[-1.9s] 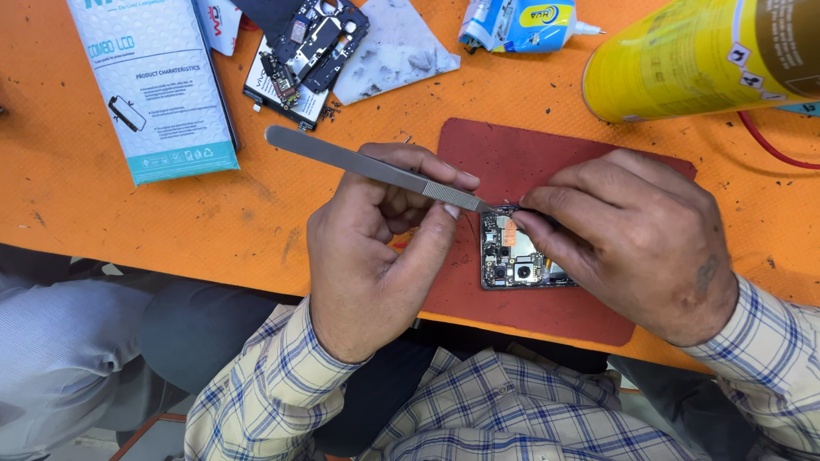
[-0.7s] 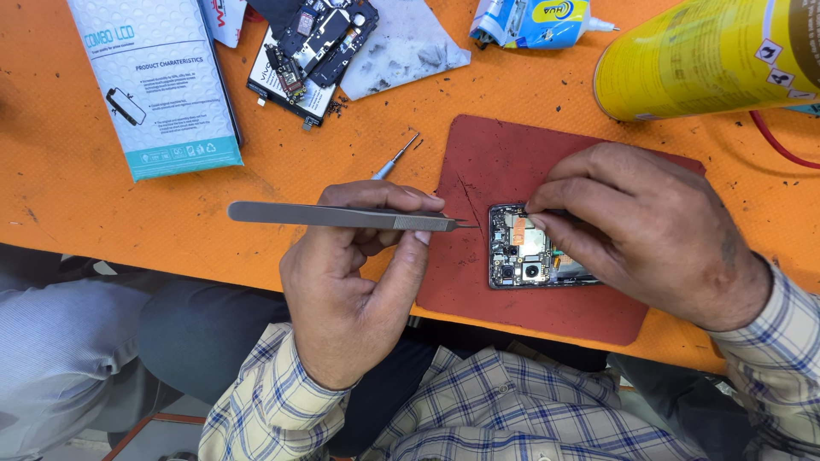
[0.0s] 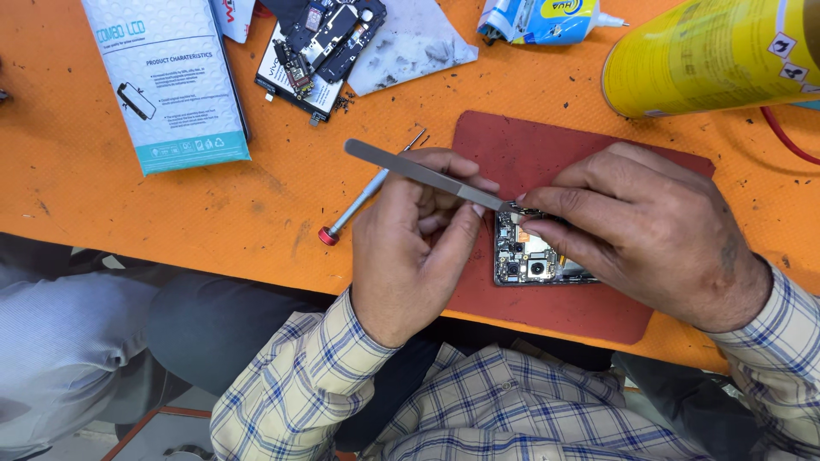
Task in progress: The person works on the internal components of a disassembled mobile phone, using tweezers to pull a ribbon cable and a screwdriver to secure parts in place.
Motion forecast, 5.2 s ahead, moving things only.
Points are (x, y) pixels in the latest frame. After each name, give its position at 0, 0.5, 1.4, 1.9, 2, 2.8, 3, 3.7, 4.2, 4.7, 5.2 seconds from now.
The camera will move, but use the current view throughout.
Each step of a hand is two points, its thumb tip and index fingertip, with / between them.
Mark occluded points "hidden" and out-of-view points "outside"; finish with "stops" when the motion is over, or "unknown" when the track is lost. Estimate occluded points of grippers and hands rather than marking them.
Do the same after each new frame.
metal tweezers: (433, 179) (438, 180) (417, 182) (380, 184) (368, 197) (430, 230) (421, 234) stops
precision screwdriver with red cap: (372, 188) (372, 188) (372, 188) (372, 188) (372, 188) (372, 188) (372, 188) (337, 234) (413, 211) (486, 188) hidden
opened mobile phone frame: (596, 243) (596, 243) (596, 243) (596, 243) (596, 243) (596, 243) (596, 243) (576, 238) (573, 235) stops
phone motherboard with camera: (525, 245) (525, 245) (525, 245) (525, 245) (525, 245) (525, 245) (525, 245) (510, 238) (510, 219) stops
left hand: (471, 207)/(463, 168) (478, 212)/(471, 173) (459, 209)/(449, 173) (434, 211)/(419, 174) (422, 211)/(409, 182) (430, 264)/(444, 223) (397, 236)/(404, 203) (325, 239)/(270, 224) (462, 218)/(450, 177) (491, 202)/(478, 158) (496, 243)/(557, 196)
right hand: (537, 235)/(536, 206) (541, 235)/(541, 206) (571, 218)/(576, 190) (557, 231)/(562, 192) (556, 220)/(565, 193) (564, 218)/(559, 196) (567, 217)/(559, 193) (566, 291)/(548, 179) (552, 281)/(569, 186) (547, 282)/(565, 199) (548, 278)/(569, 202)

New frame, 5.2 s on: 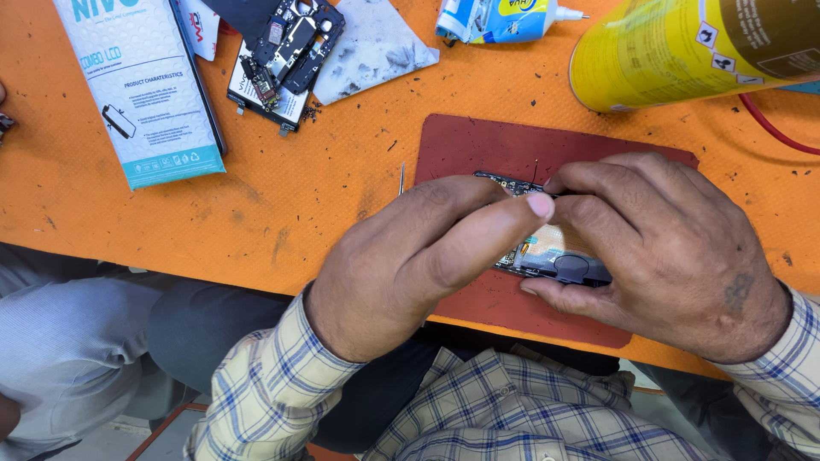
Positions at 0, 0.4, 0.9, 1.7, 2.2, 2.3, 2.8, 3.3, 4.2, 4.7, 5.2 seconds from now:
precision screwdriver with red cap: hidden hidden hidden hidden (423, 176) (386, 158) (431, 174) (451, 186) (440, 185) (419, 177) (418, 174)
left hand: (473, 251)/(516, 207) (479, 230)/(512, 182) (491, 225)/(524, 187) (499, 246)/(535, 215) (463, 188)/(397, 122) (439, 179)/(332, 97) (464, 196)/(398, 124) (475, 199)/(434, 137) (475, 200)/(432, 128) (459, 190)/(375, 121) (462, 192)/(382, 122)
right hand: (539, 282)/(557, 204) (540, 284)/(561, 213) (538, 285)/(561, 208) (536, 283)/(567, 198) (540, 287)/(568, 216) stops

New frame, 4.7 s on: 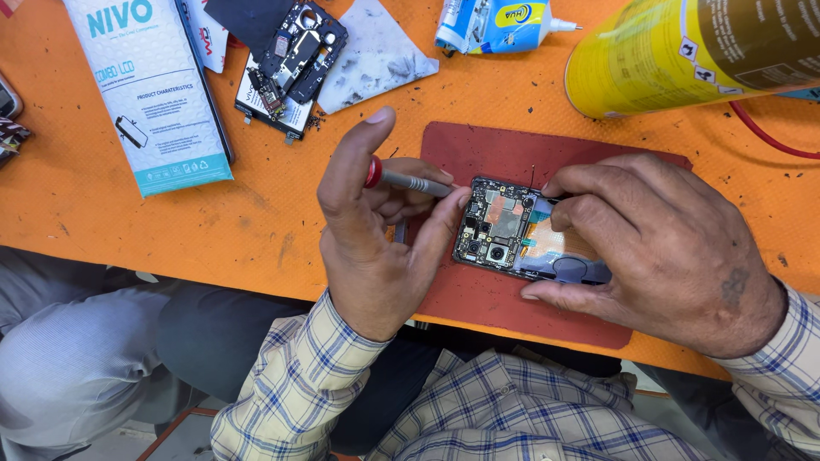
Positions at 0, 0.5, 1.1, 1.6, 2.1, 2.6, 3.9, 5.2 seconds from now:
precision screwdriver with red cap: (418, 184) (417, 183) (413, 185) (418, 189) (393, 191) (383, 201) (125, 200) (294, 236)
phone motherboard with camera: (496, 225) (496, 224) (496, 225) (498, 228) (506, 226) (505, 223) (488, 226) (511, 233)
left hand: (459, 196)/(373, 131) (462, 197)/(381, 132) (459, 198)/(374, 130) (462, 203)/(371, 140) (438, 203)/(329, 154) (428, 211)/(311, 165) (190, 166)/outside (294, 242)/(245, 260)
right hand: (536, 294)/(564, 215) (536, 295)/(567, 216) (532, 297)/(560, 212) (540, 260)/(560, 197) (498, 221)/(509, 197) (496, 211)/(507, 190) (396, 153)/(403, 134) (603, 310)/(618, 222)

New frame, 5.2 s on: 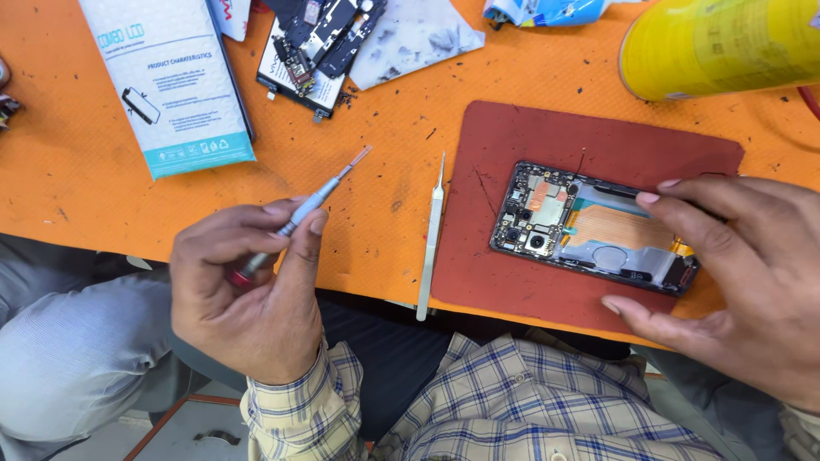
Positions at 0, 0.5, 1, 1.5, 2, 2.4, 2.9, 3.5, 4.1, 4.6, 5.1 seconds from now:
metal tweezers: (432, 238) (432, 238) (432, 238) (432, 238) (443, 225) (396, 234) (385, 285) (396, 307) (429, 316) (387, 314) (347, 330)
precision screwdriver with red cap: (304, 213) (353, 209) (377, 193) stops
opened mobile phone frame: (597, 229) (584, 260) (570, 252) (545, 253) (547, 236) (549, 229) (547, 232) (550, 240) stops
phone motherboard with camera: (534, 213) (532, 219) (538, 202) (524, 196) (530, 190) (529, 184) (527, 186) (531, 188) (526, 189) (535, 183) (536, 180)
left hand: (312, 217)/(262, 234) (365, 210)/(359, 204) (456, 253)/(451, 234) (491, 301)/(503, 267) (451, 247)/(434, 213) (400, 255)/(390, 231) (382, 290)/(356, 277) (450, 259)/(427, 242) (483, 268)/(465, 248) (440, 273)/(422, 255) (396, 280)/(371, 266)
right hand: (627, 291)/(654, 201) (585, 314)/(639, 235) (562, 305)/(630, 254) (538, 332)/(591, 244) (534, 315)/(545, 221) (531, 321)/(544, 230) (532, 303)/(543, 230) (534, 308)/(539, 233) (539, 303)/(538, 234) (588, 313)/(555, 259) (594, 307)/(500, 284)

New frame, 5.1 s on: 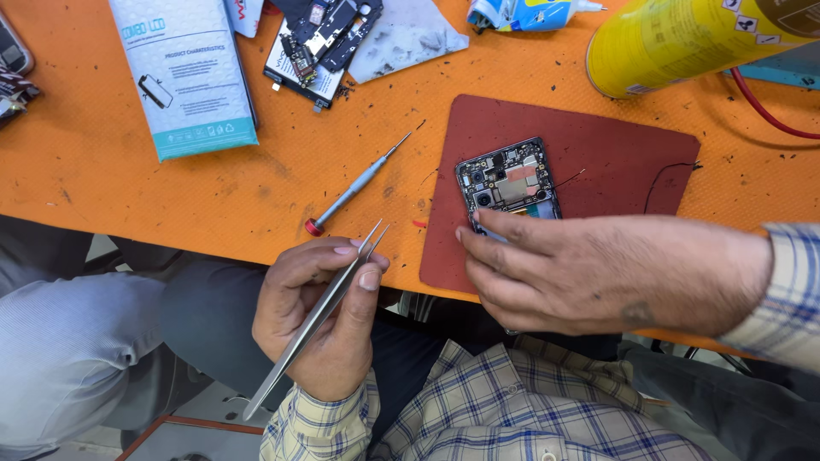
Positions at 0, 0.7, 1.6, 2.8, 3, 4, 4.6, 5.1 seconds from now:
metal tweezers: (318, 318) (332, 322) (466, 342) (492, 338) (491, 337) (473, 354) (477, 353) (464, 323)
opened mobile phone frame: (519, 230) (509, 212) (492, 227) stops
phone motherboard with camera: (505, 179) hidden (556, 238) (559, 240) stops
left hand: (367, 269)/(342, 253) (384, 273)/(358, 256) (517, 300)/(504, 283) (510, 318)/(522, 309) (507, 322)/(523, 306) (513, 316)/(511, 307) (521, 315)/(521, 303) (507, 293)/(503, 275)
right hand: (559, 300)/(469, 277) (483, 262)/(484, 163) (559, 290)/(583, 220) (561, 285)/(591, 200) (559, 285)/(587, 198) (551, 287)/(563, 193) (546, 290)/(556, 198) (551, 282)/(562, 204)

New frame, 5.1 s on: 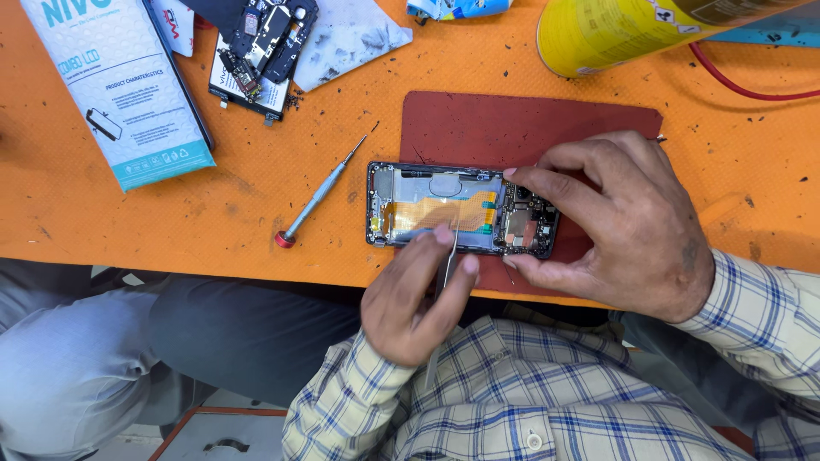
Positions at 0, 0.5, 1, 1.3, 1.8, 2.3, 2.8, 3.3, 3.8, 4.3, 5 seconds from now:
metal tweezers: (439, 307) (447, 295) (340, 237) (341, 230) (343, 210) (343, 210) (343, 210) (343, 210) (343, 210) (343, 210) hidden
phone motherboard with camera: (528, 218) (528, 215) (528, 214) (526, 214) (527, 211) (518, 205) (522, 206) (523, 205) (527, 208) (528, 208) (433, 204)
left hand: (479, 274)/(469, 259) (475, 262)/(469, 245) (350, 207)/(350, 181) (362, 226)/(369, 194) (492, 258)/(525, 148) (491, 252)/(531, 138) (498, 255)/(529, 153) (496, 250)/(523, 161) (512, 253)/(526, 154) (508, 252)/(522, 163) (433, 255)/(399, 166)
right hand: (524, 258)/(523, 178) (523, 252)/(521, 175) (522, 255)/(524, 172) (520, 250)/(522, 172) (517, 249)/(545, 160) (534, 251)/(562, 151) (534, 254)/(576, 148) (533, 253)/(576, 147) (538, 256)/(579, 151) (538, 257)/(582, 146) (531, 258)/(569, 154)

